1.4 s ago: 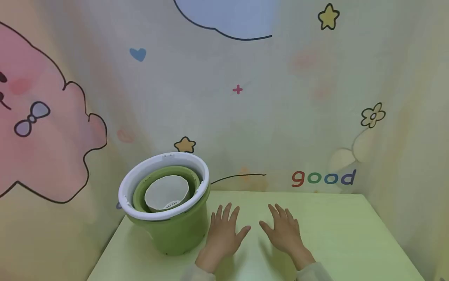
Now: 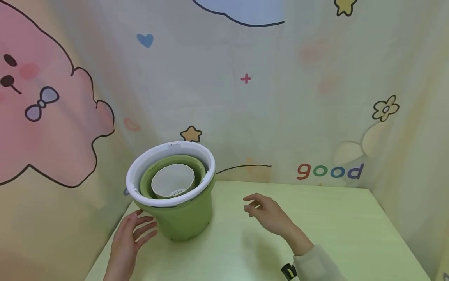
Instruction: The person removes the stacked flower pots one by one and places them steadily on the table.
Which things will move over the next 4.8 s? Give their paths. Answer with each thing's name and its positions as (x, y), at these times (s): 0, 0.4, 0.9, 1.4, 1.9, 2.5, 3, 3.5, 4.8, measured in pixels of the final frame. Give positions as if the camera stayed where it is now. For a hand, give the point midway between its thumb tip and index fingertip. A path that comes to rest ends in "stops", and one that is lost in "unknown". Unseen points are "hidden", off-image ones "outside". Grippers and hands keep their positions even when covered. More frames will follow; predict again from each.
small white flower pot: (173, 183) (173, 183) (173, 183) (173, 183) (172, 182) (171, 182) (169, 181) (169, 181) (166, 175)
left hand: (148, 206) (144, 194) stops
right hand: (243, 199) (225, 175) (197, 165) (194, 172) (195, 178) (196, 176) (195, 174) (195, 174) (191, 165)

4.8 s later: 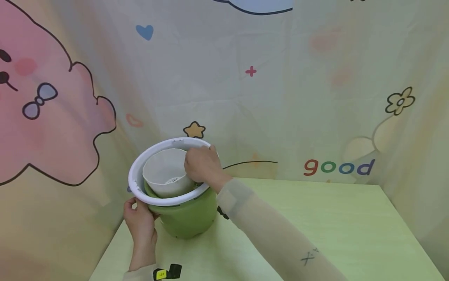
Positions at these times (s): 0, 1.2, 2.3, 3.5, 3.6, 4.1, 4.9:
small white flower pot: (168, 173) (167, 159) (188, 137) (246, 130) (247, 134) (248, 150) (246, 165)
right hand: (194, 163) (197, 145) (217, 126) (265, 122) (266, 126) (264, 141) (262, 157)

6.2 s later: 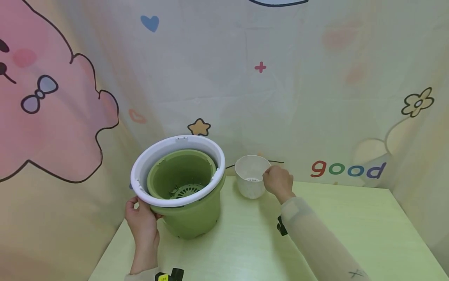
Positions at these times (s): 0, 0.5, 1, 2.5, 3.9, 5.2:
right hand: (266, 175) (264, 174) (263, 170) (254, 162) (223, 147) (204, 158)

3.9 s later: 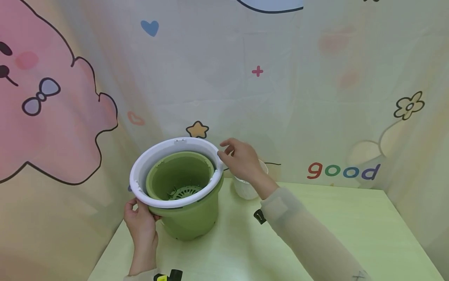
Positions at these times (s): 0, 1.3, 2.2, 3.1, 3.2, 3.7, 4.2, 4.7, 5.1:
medium green flower pot: (180, 180) (180, 180) (178, 180) (178, 180) (177, 180) (175, 178) (174, 174) (176, 171) (171, 167)
right hand: (221, 148) (202, 160) (205, 168) (204, 165) (204, 165) (203, 162) (203, 158) (204, 152) (200, 149)

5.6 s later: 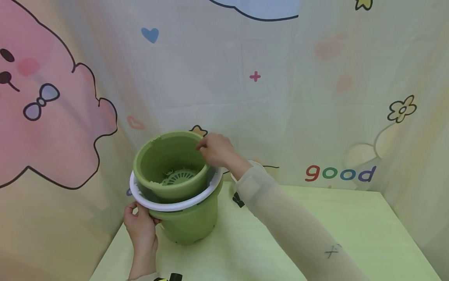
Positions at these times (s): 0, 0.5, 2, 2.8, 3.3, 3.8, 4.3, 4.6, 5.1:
medium green flower pot: (173, 168) (172, 165) (174, 146) (183, 140) (202, 134) (225, 130) (247, 130) (259, 134) (267, 139)
right hand: (202, 148) (201, 143) (207, 121) (219, 114) (237, 108) (258, 105) (277, 106) (288, 110) (294, 117)

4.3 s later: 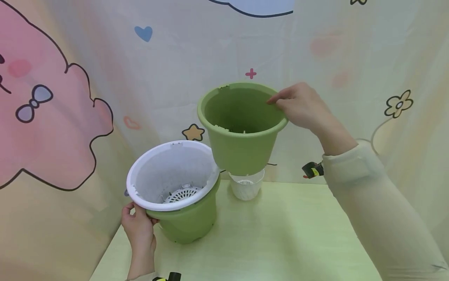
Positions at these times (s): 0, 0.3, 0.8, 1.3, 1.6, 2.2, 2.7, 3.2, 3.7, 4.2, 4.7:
medium green flower pot: (243, 128) (255, 132) (263, 137) (272, 144) (278, 147) (290, 154) (295, 162) (294, 171) (290, 176) (289, 178) (289, 179)
right hand: (272, 104) (283, 108) (290, 115) (297, 123) (302, 127) (313, 136) (317, 146) (315, 155) (311, 161) (309, 164) (309, 166)

